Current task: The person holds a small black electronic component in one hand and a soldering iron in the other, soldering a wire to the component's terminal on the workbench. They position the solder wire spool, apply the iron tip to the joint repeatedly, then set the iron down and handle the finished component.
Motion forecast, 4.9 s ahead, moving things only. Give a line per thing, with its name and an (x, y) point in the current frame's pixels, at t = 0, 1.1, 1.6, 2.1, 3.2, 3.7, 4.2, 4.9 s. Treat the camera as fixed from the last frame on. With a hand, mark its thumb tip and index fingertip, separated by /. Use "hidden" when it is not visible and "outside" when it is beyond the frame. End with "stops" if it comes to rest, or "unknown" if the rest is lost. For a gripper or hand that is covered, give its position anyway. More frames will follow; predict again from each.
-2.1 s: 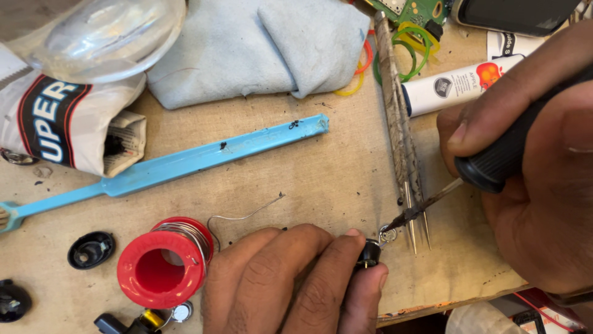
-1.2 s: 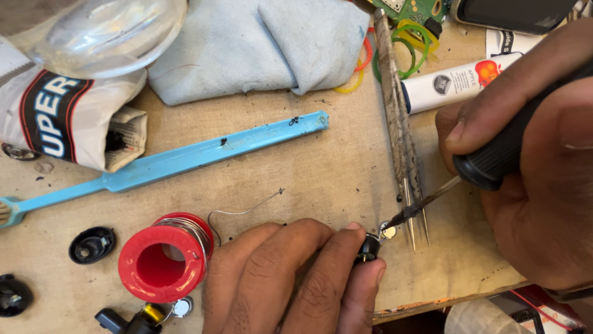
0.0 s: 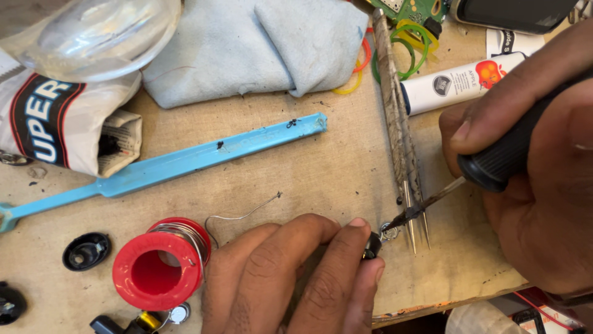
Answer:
black-handled soldering iron: (488, 167) (495, 162) (494, 163) (493, 164) (556, 166) outside (535, 195) (544, 192)
small black earbud with wired silver speaker: (372, 245) hidden (374, 242) (372, 242) (378, 240) (387, 248) (404, 272) (396, 266)
right hand: (470, 125)/(498, 141) (499, 108)/(509, 127) (541, 108)/(503, 123) (493, 116)/(508, 131) (479, 193)/(489, 184) (486, 250)/(548, 232) (430, 250)/(491, 242) (493, 243)/(459, 222)

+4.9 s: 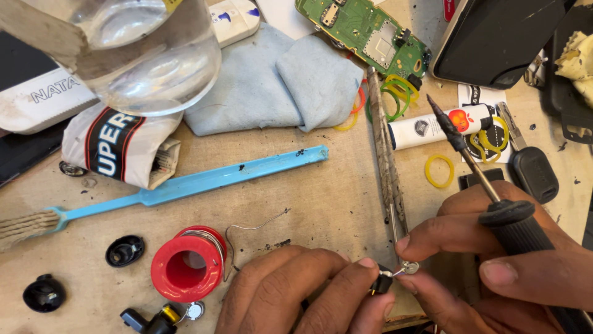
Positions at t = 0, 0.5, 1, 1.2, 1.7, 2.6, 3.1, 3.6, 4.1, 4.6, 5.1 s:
black-handled soldering iron: (511, 221) (513, 223) (511, 222) (509, 222) (505, 220) (502, 222) (500, 223) (495, 224) (494, 227) stops
small black earbud with wired silver speaker: (383, 281) (384, 283) (384, 283) (381, 282) (382, 282) (382, 283) (380, 284) (378, 282) (378, 284) (390, 292) (380, 285)
left hand: (389, 293)/(368, 267) (390, 295)/(365, 270) (392, 300)/(368, 272) (392, 301)/(367, 269) (392, 300)/(368, 269) (391, 298)/(368, 271) (389, 298)/(366, 271) (386, 298)/(364, 271) (388, 299)/(367, 279) (396, 310)/(383, 289) (386, 299)/(363, 273)
right hand: (469, 264)/(441, 245) (486, 267)/(459, 233) (488, 268)/(457, 235) (443, 270)/(466, 245) (446, 271)/(446, 260) (424, 271)/(458, 259) (449, 265)/(457, 249) (451, 265)/(435, 264) (477, 272)/(447, 252) (439, 267)/(441, 265) (448, 268)/(440, 257)

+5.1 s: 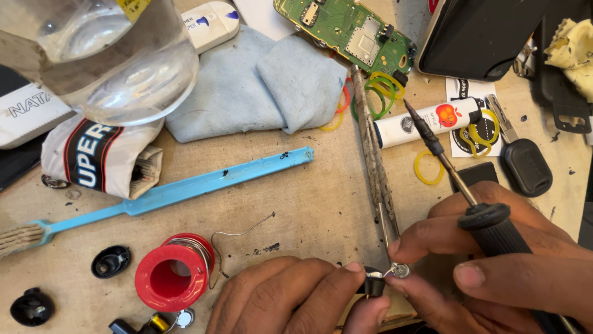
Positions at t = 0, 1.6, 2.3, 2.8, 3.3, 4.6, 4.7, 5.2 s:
small black earbud with wired silver speaker: (374, 283) hidden (369, 212) (419, 331) (415, 296) (395, 276) (395, 273) (382, 251)

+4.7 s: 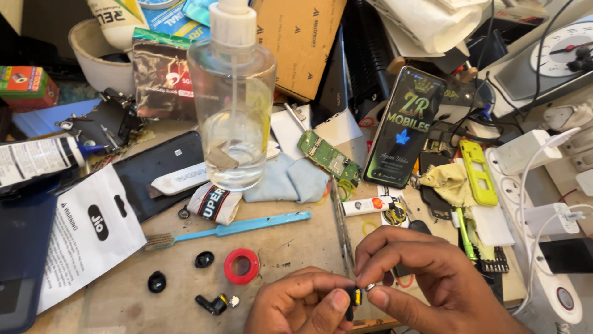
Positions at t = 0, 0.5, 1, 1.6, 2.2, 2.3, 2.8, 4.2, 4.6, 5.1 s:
small black earbud with wired silver speaker: (356, 297) (349, 293) (348, 293) (338, 295) (327, 288) (326, 285) (339, 280) (337, 276) (339, 283) (335, 289)
left hand: (340, 296)/(352, 291) (332, 293)/(338, 286) (329, 297)/(337, 289) (325, 295)/(333, 286) (317, 289)/(324, 277) (317, 285)/(325, 274) (323, 279)/(340, 268) (331, 285)/(320, 262) (338, 292)/(326, 269) (336, 300)/(327, 266)
right hand: (372, 300)/(366, 293) (366, 292)/(362, 287) (366, 289)/(360, 279) (377, 270)/(372, 257) (436, 145)/(424, 134) (441, 150)/(433, 135) (382, 283)/(375, 258) (352, 299)/(349, 283) (370, 282)/(345, 291) (357, 298)/(346, 295)

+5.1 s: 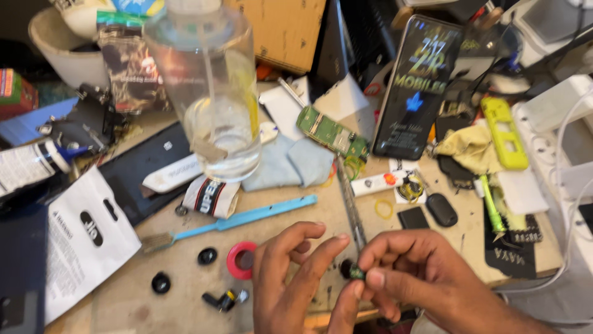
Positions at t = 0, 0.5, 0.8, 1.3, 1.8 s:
left hand: (354, 285)/(343, 251) (353, 276)/(350, 255) (356, 282)/(350, 255) (341, 265)/(350, 253) (341, 268)/(348, 255)
right hand: (377, 279)/(366, 276) (375, 273)/(363, 251) (378, 283)/(369, 264) (366, 283)/(350, 266) (373, 284)/(360, 262)

